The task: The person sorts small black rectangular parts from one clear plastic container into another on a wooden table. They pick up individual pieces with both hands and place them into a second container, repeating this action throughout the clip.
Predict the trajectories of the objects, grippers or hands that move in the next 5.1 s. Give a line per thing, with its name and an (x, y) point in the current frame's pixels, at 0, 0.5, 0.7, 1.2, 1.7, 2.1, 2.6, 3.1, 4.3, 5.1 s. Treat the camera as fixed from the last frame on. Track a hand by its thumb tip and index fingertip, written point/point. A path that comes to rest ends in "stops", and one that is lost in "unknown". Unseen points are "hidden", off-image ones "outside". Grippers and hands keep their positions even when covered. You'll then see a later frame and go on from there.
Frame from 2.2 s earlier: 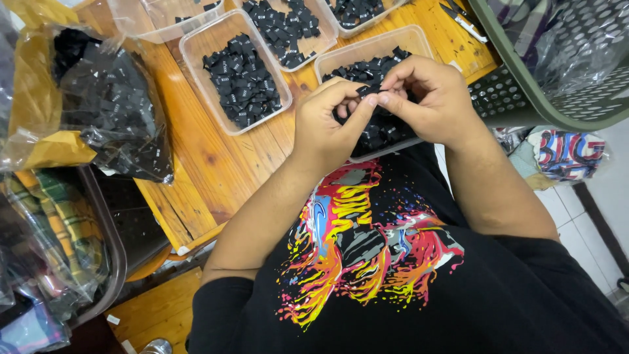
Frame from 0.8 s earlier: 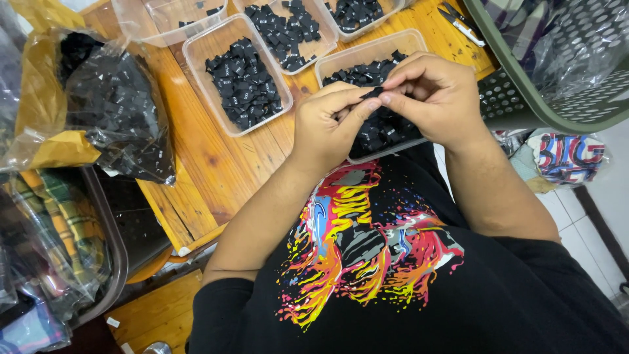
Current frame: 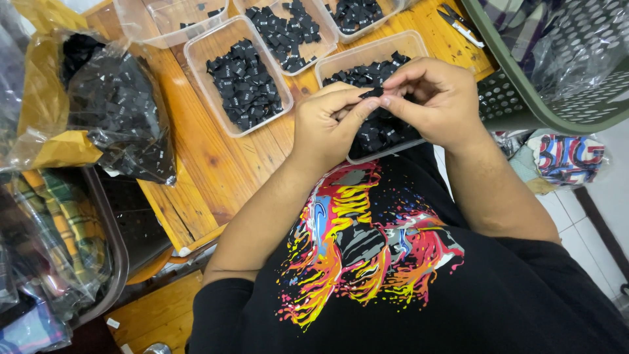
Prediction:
stack of small black labels: (371, 93) (372, 95) (373, 95) (373, 93) (373, 93) (371, 93) (371, 94) (371, 94) (353, 81) (352, 81)
left hand: (377, 101)/(378, 99) (381, 102)/(381, 91) (382, 102)/(383, 92) (379, 101)/(381, 96) (379, 102)/(379, 104) (379, 100)/(378, 107) (378, 101)/(378, 105) (378, 100)/(378, 107) (356, 89)/(361, 86) (353, 88)/(358, 80)
right hand: (380, 100)/(389, 85) (379, 98)/(385, 86) (379, 98)/(386, 86) (378, 101)/(386, 87) (376, 101)/(386, 86) (375, 100)/(386, 87) (376, 101)/(385, 87) (375, 100)/(385, 87) (432, 56)/(440, 47) (413, 91)/(399, 82)

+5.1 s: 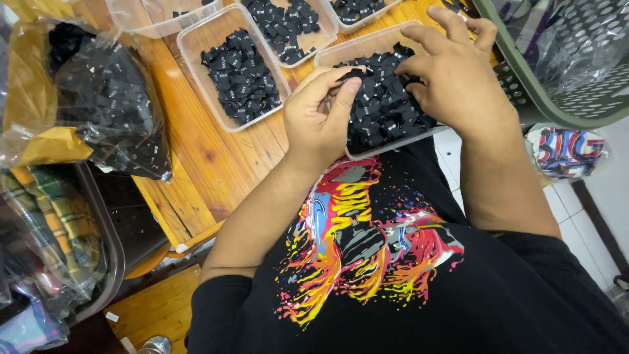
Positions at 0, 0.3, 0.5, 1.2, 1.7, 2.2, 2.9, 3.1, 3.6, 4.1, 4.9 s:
stack of small black labels: (353, 75) (353, 75) (354, 75) (360, 78) (366, 84) (362, 83) (358, 81) (357, 81) (358, 81) (360, 82) (363, 83)
small black label: hidden hidden hidden hidden hidden hidden hidden hidden (402, 59) (393, 71) (387, 72)
left hand: (353, 82)/(359, 73) (354, 82)/(360, 73) (355, 82)/(359, 74) (361, 86)/(368, 78) (375, 95)/(378, 81) (367, 91)/(372, 79) (363, 88)/(367, 77) (364, 89)/(367, 77) (365, 88)/(368, 77) (367, 88)/(372, 78) (370, 92)/(373, 81)
right hand: (415, 84)/(400, 75) (409, 66)/(403, 74) (416, 76)/(403, 67) (387, 90)/(389, 84) (386, 82)/(384, 64) (416, 54)/(424, 47) (407, 77)/(392, 51) (416, 68)/(393, 50) (413, 59)/(410, 55) (400, 75)/(403, 71) (395, 78)/(399, 66)

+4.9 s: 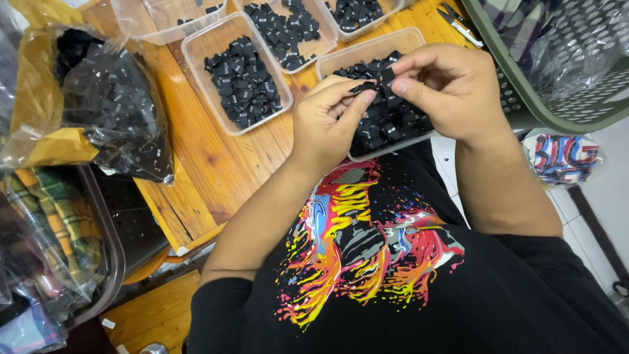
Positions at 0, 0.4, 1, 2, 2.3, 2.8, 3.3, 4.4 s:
stack of small black labels: (363, 88) (361, 89) (365, 88) (366, 89) (366, 91) (364, 85) (362, 85) (328, 73)
small black label: (386, 77) (370, 89) hidden hidden hidden hidden hidden hidden
left hand: (369, 96)/(373, 85) (365, 97)/(373, 87) (369, 96)/(372, 84) (369, 98)/(374, 83) (371, 99)/(375, 85) (368, 96)/(375, 98) (368, 94)/(371, 108) (329, 74)/(342, 70)
right hand: (394, 83)/(397, 71) (375, 97)/(378, 79) (378, 94)/(379, 78) (379, 92)/(381, 79) (379, 94)/(384, 74) (378, 89)/(384, 72) (374, 91)/(383, 73) (413, 73)/(406, 61)

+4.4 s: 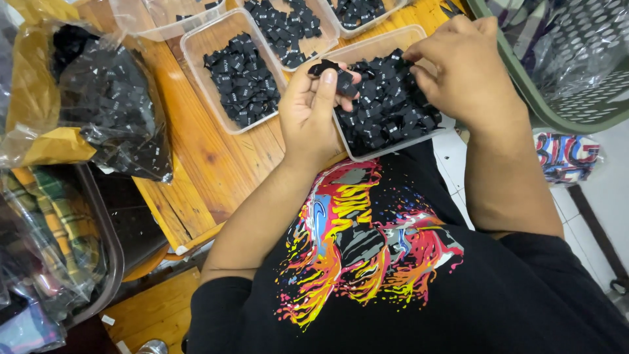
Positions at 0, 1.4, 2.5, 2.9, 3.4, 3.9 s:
stack of small black labels: (329, 72) (334, 73) (356, 81) (356, 80) (346, 74) (331, 77)
left hand: (330, 73)/(343, 69) (336, 76)/(346, 69) (358, 87)/(367, 94) (369, 91)/(370, 89) (356, 82)/(343, 97) (339, 82)/(343, 77)
right hand: (415, 71)/(408, 59) (411, 71)/(409, 67) (378, 89)/(377, 96) (376, 86)/(376, 87) (437, 74)/(430, 71) (438, 111)/(424, 89)

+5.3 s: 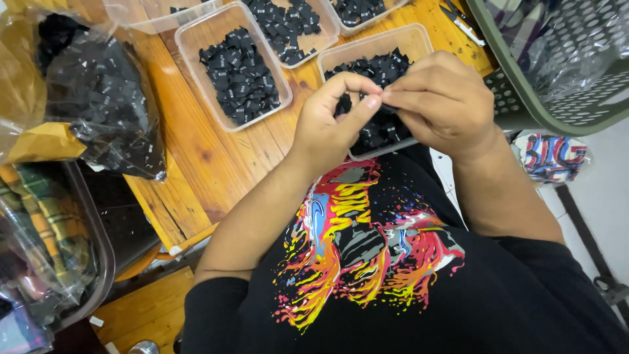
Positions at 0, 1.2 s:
left hand: (375, 97)/(378, 95) (352, 98)/(353, 112)
right hand: (392, 94)/(384, 97) (444, 110)/(429, 92)

